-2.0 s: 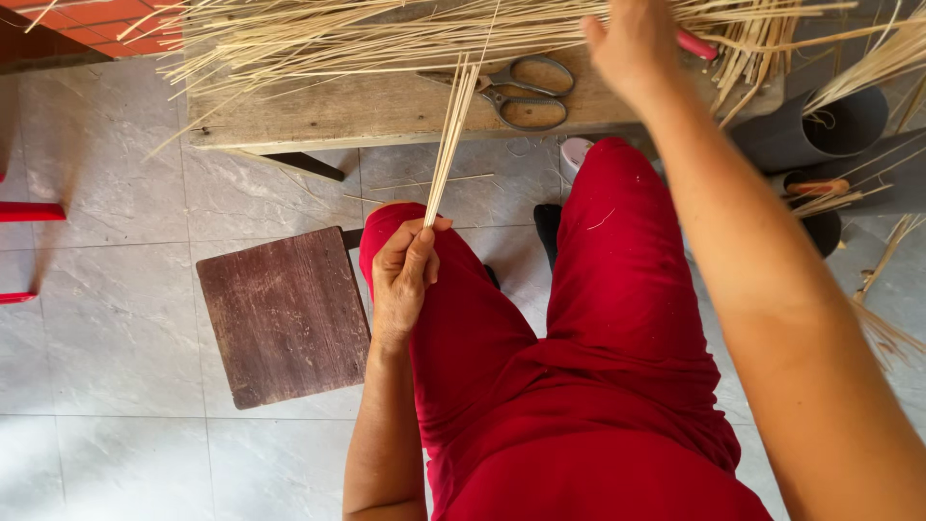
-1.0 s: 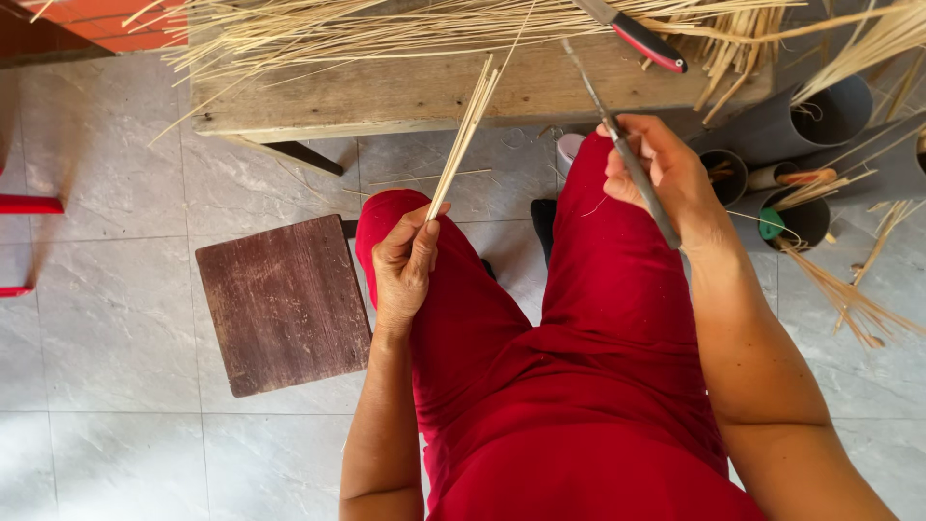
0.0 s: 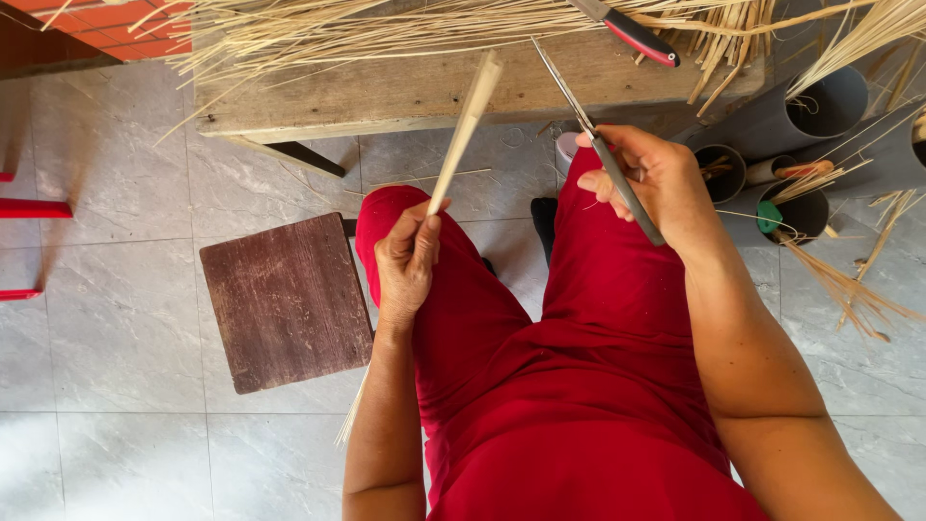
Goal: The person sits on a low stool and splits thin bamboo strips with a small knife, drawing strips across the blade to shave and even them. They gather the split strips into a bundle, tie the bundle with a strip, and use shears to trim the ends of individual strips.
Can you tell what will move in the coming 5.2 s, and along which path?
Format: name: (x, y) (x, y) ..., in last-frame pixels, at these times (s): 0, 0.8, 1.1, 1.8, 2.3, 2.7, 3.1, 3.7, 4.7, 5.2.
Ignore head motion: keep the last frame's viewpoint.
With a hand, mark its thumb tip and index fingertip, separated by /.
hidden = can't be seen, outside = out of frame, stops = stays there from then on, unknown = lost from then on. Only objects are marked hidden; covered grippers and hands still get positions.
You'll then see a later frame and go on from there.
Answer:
metal shears: (596, 142) (497, 96) stops
knife with black and red handle: (616, 22) (596, 7) (611, 14) (614, 165) (615, 215) (686, 197) (719, 237) (673, 335) (703, 343) (702, 320)
bundle of thin bamboo strips: (425, 239) (413, 225) (420, 225) (441, 251) (482, 294) (533, 256) (526, 267) (598, 303) (609, 309) (614, 297)
small bamboo tie: hidden hidden hidden hidden (430, 343) (466, 325) (504, 305) (551, 334) (551, 328) (546, 322)
left hand: (434, 218)/(444, 203) (418, 209)/(429, 206) (427, 202)/(438, 199) (459, 220)/(464, 220) (528, 259)/(532, 246) (495, 301)/(496, 280) (496, 320)/(513, 314) (544, 341)/(552, 310) (542, 322)/(525, 297) (542, 321)/(521, 311)
right hand: (584, 184)/(583, 140) (595, 26)/(585, 2) (627, 35)/outside (584, 189)/(582, 173) (578, 219)/(555, 206) (660, 173)/(649, 168) (744, 215)/(688, 183) (611, 297)/(586, 294) (636, 297)/(609, 303) (629, 288)/(607, 291)

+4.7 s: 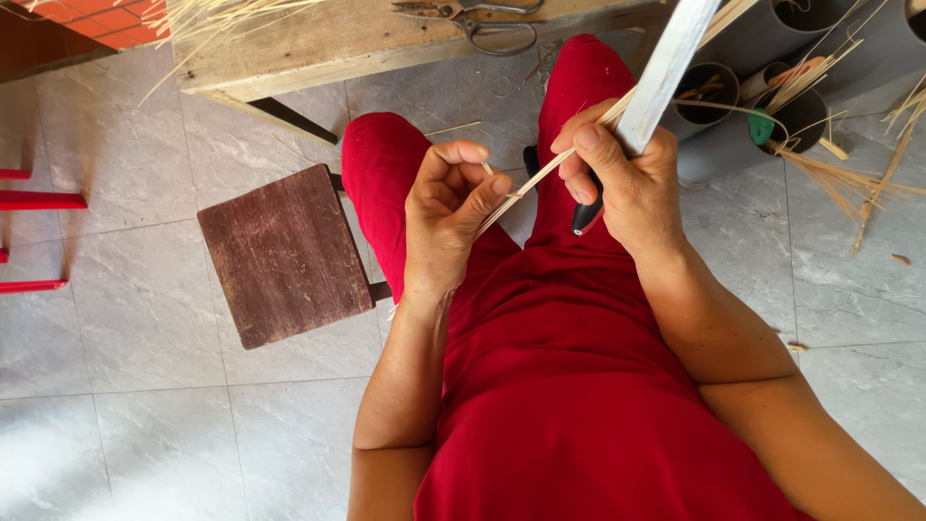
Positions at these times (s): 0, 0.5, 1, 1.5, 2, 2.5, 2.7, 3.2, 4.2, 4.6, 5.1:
knife with black and red handle: (637, 127) (637, 116) (673, 109) (793, 67) (627, 64) (619, 46) (610, 52) (620, 75) (627, 89) (608, 118) (584, 125)
bundle of thin bamboo strips: (564, 156) (572, 150) (602, 129) (682, 73) (584, 87) (579, 70) (563, 80) (562, 107) (442, 128) (469, 136) (457, 123)
small bamboo tie: (514, 195) (511, 195) hidden hidden hidden (347, 33) stops
left hand: (501, 183)/(483, 161) (503, 188)/(483, 183) (513, 208)/(503, 214) (342, 193)/(361, 207) (313, 27)/(329, 21) (401, 54)/(403, 43) (513, 126)/(518, 106) (480, 197)/(496, 201) (428, 225)/(440, 207) (456, 221)/(469, 212) (451, 195)/(463, 193)
right hand: (585, 130)/(564, 149) (583, 130)/(565, 144) (631, 99)/(609, 118) (802, 18)/(762, 55) (601, 58)/(587, 79) (590, 47)/(578, 68) (582, 54)/(569, 74) (591, 71)/(577, 86) (615, 64)/(599, 73) (585, 105)/(573, 112) (562, 115)/(549, 119)

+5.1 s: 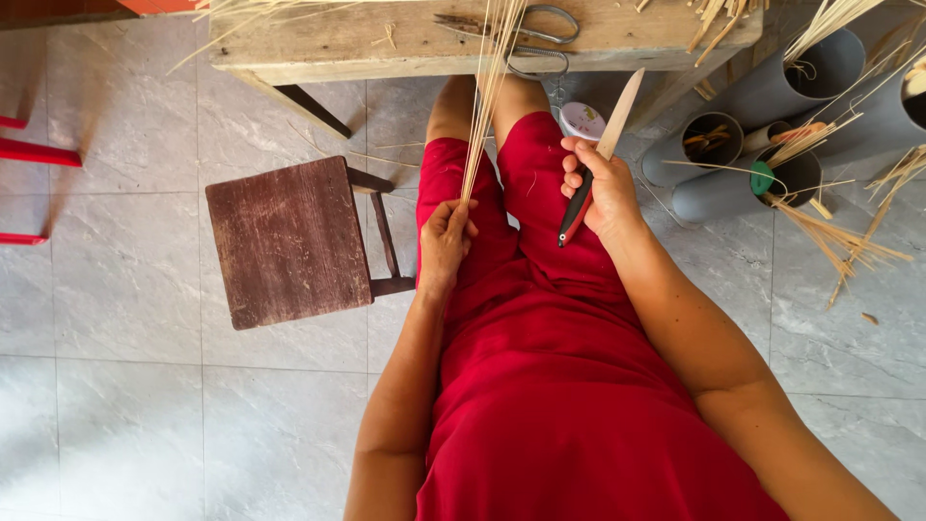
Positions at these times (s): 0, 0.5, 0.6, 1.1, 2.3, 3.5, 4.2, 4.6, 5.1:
knife with black and red handle: (599, 156) (601, 155) (601, 156) (619, 148) (630, 144) (589, 161) (573, 165) (662, 123) (570, 168)
bundle of thin bamboo strips: (479, 137) (505, 141) (503, 140) (501, 159) (502, 130) stops
single thin bamboo strip: hidden hidden hidden hidden (473, 150) (526, 179) (523, 175) (510, 191) (510, 152)
left hand: (463, 205)/(475, 204) (484, 183)/(490, 173) (484, 188)/(487, 174) (489, 193)/(491, 181) (459, 181)/(461, 183) (484, 223)/(487, 221) (498, 203)/(499, 197) (470, 218)/(471, 213) (477, 201)/(484, 200)
right hand: (580, 145)/(567, 147) (582, 144)/(572, 145) (582, 146)/(572, 146) (604, 136)/(589, 134) (627, 128)/(611, 124) (572, 150)/(567, 129) (560, 156)/(553, 142) (657, 106)/(657, 90) (568, 159)/(548, 141)

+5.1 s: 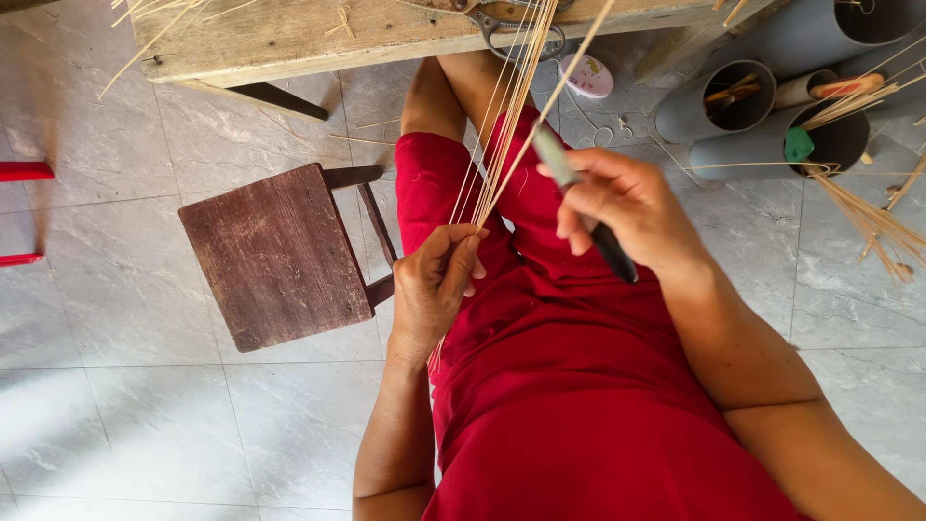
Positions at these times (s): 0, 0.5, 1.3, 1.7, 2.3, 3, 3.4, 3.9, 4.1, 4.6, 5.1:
knife with black and red handle: (579, 195) (557, 207) (572, 222) (562, 231) (599, 200) (630, 184) (745, 133) (586, 217) (601, 201) (618, 196) (753, 132)
single thin bamboo strip: (506, 177) (522, 185) (528, 194) (531, 200) (540, 200) (560, 196) (535, 215) (538, 195) (545, 185) (546, 192) (509, 191)
left hand: (473, 238)/(481, 233) (481, 239)/(478, 230) (505, 230)/(518, 224) (513, 228)/(525, 217) (493, 252)/(503, 243) (492, 258)/(501, 252) (462, 268)/(471, 261) (494, 235)/(506, 231) (486, 237)/(498, 236) (479, 251)/(488, 247) (439, 255)/(450, 252)
right hand: (575, 186)/(551, 163) (546, 198)/(525, 162) (572, 212)/(546, 154) (549, 218)/(523, 196) (592, 190)/(574, 174) (628, 170)/(613, 154) (749, 104)/(733, 93) (577, 207)/(559, 152) (594, 186)/(571, 147) (616, 177)/(598, 132) (759, 105)/(753, 58)

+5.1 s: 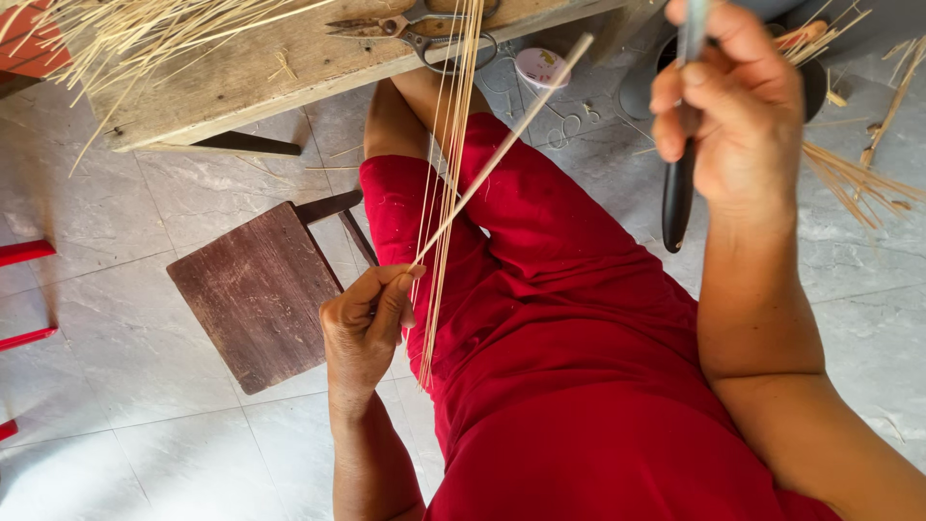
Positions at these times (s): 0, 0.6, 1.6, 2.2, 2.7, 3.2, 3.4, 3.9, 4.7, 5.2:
knife with black and red handle: (687, 101) (534, 206) (513, 214) (658, 91) (503, 235) (623, 129) (701, 87) (513, 205) (584, 205) (569, 146)
single thin bamboo strip: (466, 198) (481, 197) (479, 194) (476, 200) (478, 194) (494, 196) (437, 180) (476, 179) (462, 174) (484, 181)
left hand: (408, 273)/(419, 268) (452, 243)/(464, 239) (453, 239)/(465, 230) (414, 266)/(428, 260) (453, 236)/(466, 228) (426, 271)/(439, 261) (397, 269)/(409, 258) (438, 247)/(453, 237) (425, 250)/(440, 239) (432, 257)/(445, 249)
right hand: (687, 74)/(673, 29) (511, 194)/(487, 177) (495, 212)/(471, 188) (654, 57)/(641, 44) (483, 230)/(457, 207) (618, 93)/(602, 80) (693, 39)/(687, 9) (497, 200)/(471, 172) (560, 166)/(541, 107) (556, 124)/(538, 111)

